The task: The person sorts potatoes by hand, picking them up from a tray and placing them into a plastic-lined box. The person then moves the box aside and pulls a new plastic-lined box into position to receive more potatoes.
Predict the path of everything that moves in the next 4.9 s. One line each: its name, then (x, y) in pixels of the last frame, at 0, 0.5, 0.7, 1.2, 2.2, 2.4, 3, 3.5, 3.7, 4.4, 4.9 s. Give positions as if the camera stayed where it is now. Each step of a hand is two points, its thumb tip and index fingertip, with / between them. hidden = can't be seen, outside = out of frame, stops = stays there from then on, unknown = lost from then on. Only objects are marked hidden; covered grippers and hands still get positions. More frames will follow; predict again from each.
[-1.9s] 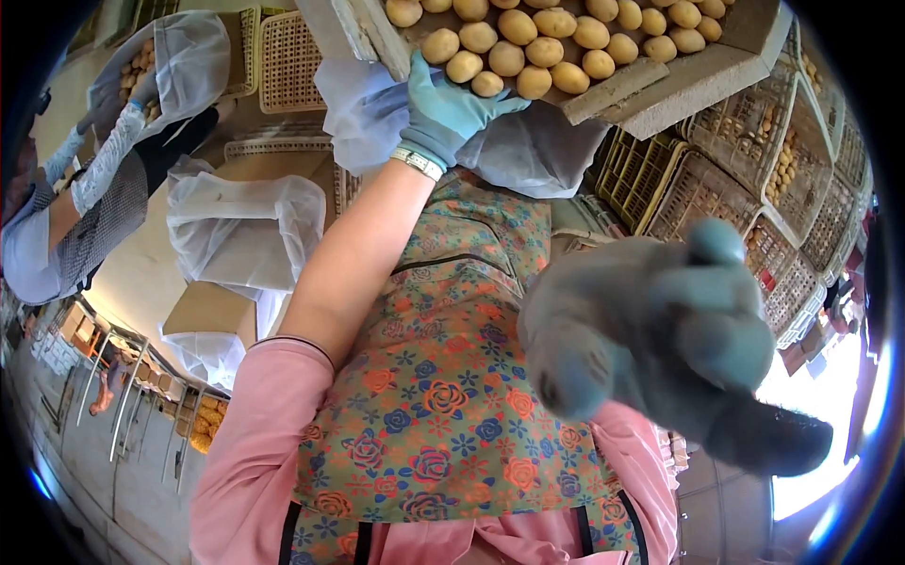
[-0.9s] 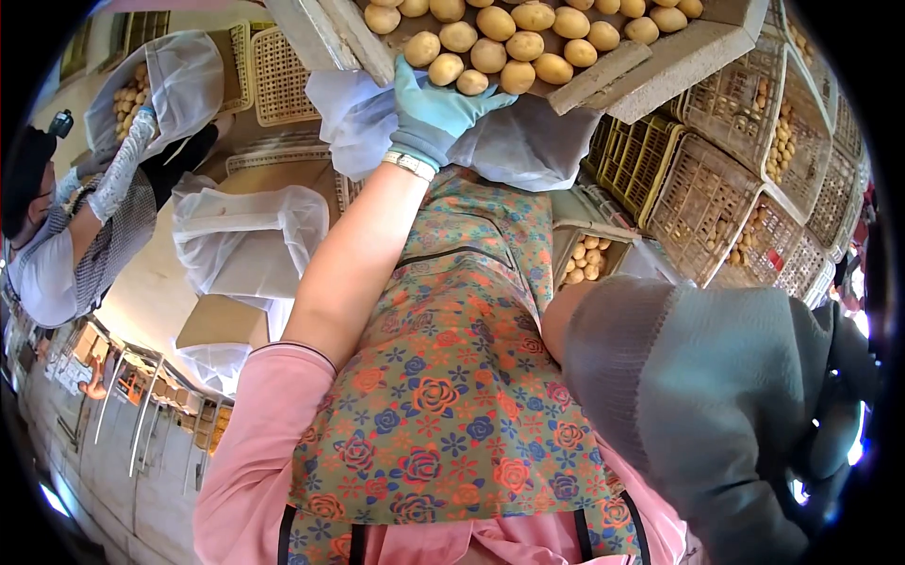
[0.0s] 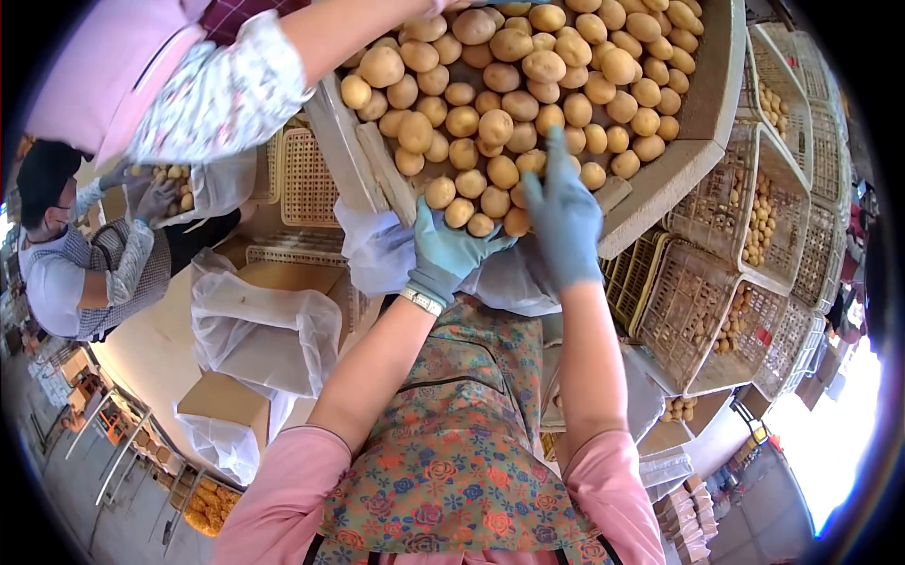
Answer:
brownish potato: (519, 222) (584, 271) (695, 408) hidden hidden hidden hidden hidden hidden hidden hidden
left hand: (427, 190)/(479, 179) (427, 193)/(480, 182) (428, 190)/(483, 179) (460, 211)/(462, 187) (422, 207)/(460, 190) (443, 212)/(473, 199) (427, 199)/(476, 188) (427, 204)/(474, 190) (428, 204)/(474, 190) (425, 211)/(459, 195) (421, 211)/(468, 197)
right hand: (530, 184)/(558, 135) (575, 289)/(630, 261) (683, 401)/(707, 396) (442, 225)/(422, 197) (450, 221)/(451, 196) (456, 232)/(466, 202) (654, 368)/(650, 346) (506, 223)/(495, 196) (535, 201)/(543, 165) (465, 234)/(465, 203) (509, 312)/(511, 279)

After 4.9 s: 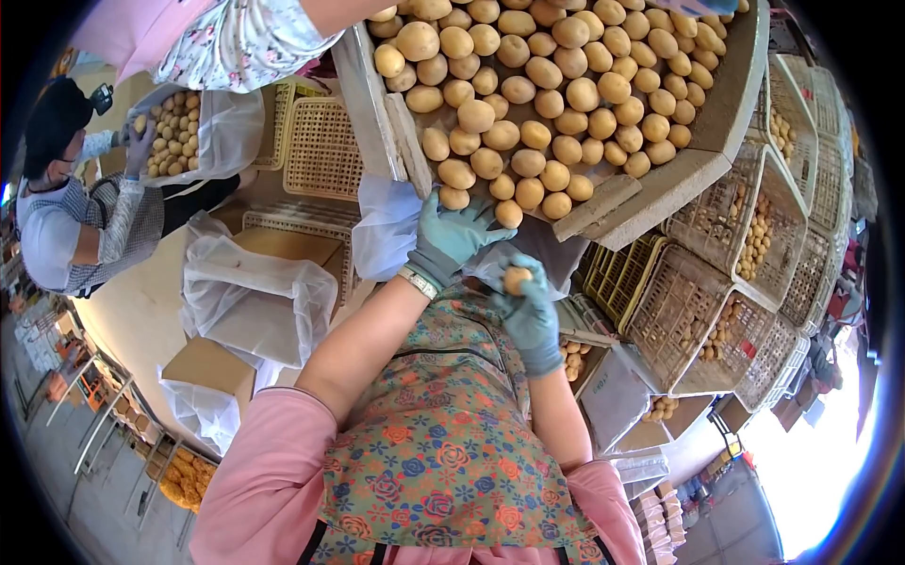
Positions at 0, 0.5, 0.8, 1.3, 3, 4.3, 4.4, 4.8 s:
left hand: (434, 187)/(480, 178) (443, 182)/(489, 173) (441, 187)/(474, 171) (422, 189)/(454, 167) (515, 90)/(555, 107) (448, 206)/(462, 185) (466, 203)/(476, 185) (433, 184)/(475, 170)
right hand: (514, 292)/(518, 261) (521, 273)/(529, 246) (452, 197)/(440, 164) (453, 215)/(453, 164) (421, 229)/(419, 193) (533, 210)/(543, 175) (533, 209)/(541, 173) (528, 190)/(530, 159)

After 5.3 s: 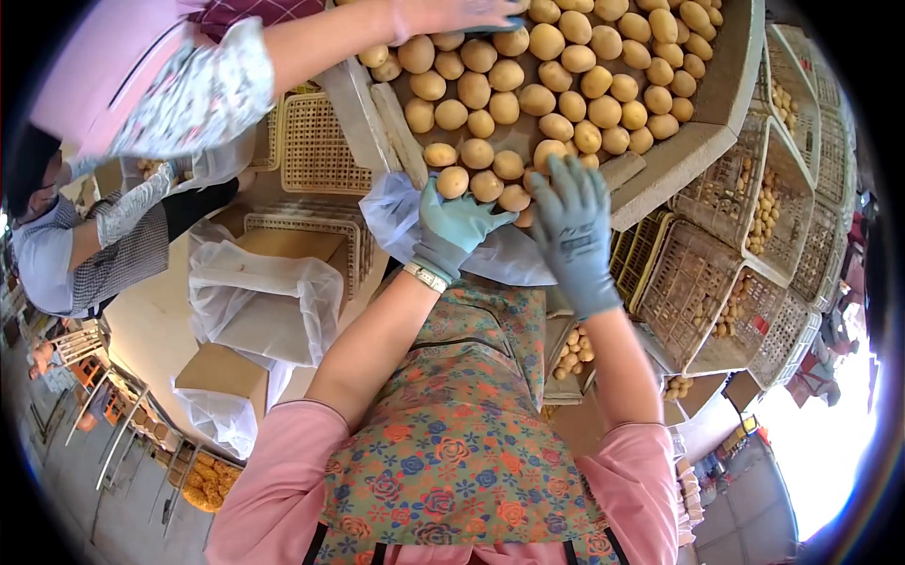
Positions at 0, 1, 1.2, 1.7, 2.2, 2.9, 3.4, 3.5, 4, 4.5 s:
left hand: (434, 166)/(484, 156) (440, 170)/(482, 159) (440, 178)/(469, 160) (479, 206)/(464, 168) (465, 185)/(472, 177) (444, 177)/(476, 151) (434, 166)/(483, 151) (437, 169)/(479, 152) (466, 174)/(494, 161) (478, 175)/(498, 159)
right hand: (536, 212)/(538, 175) (598, 186)/(613, 160) (455, 189)/(441, 157) (531, 187)/(534, 146) (469, 209)/(463, 193) (468, 164)/(458, 117) (519, 156)/(526, 130) (476, 160)/(479, 147) (543, 289)/(568, 267) (556, 230)/(563, 216)

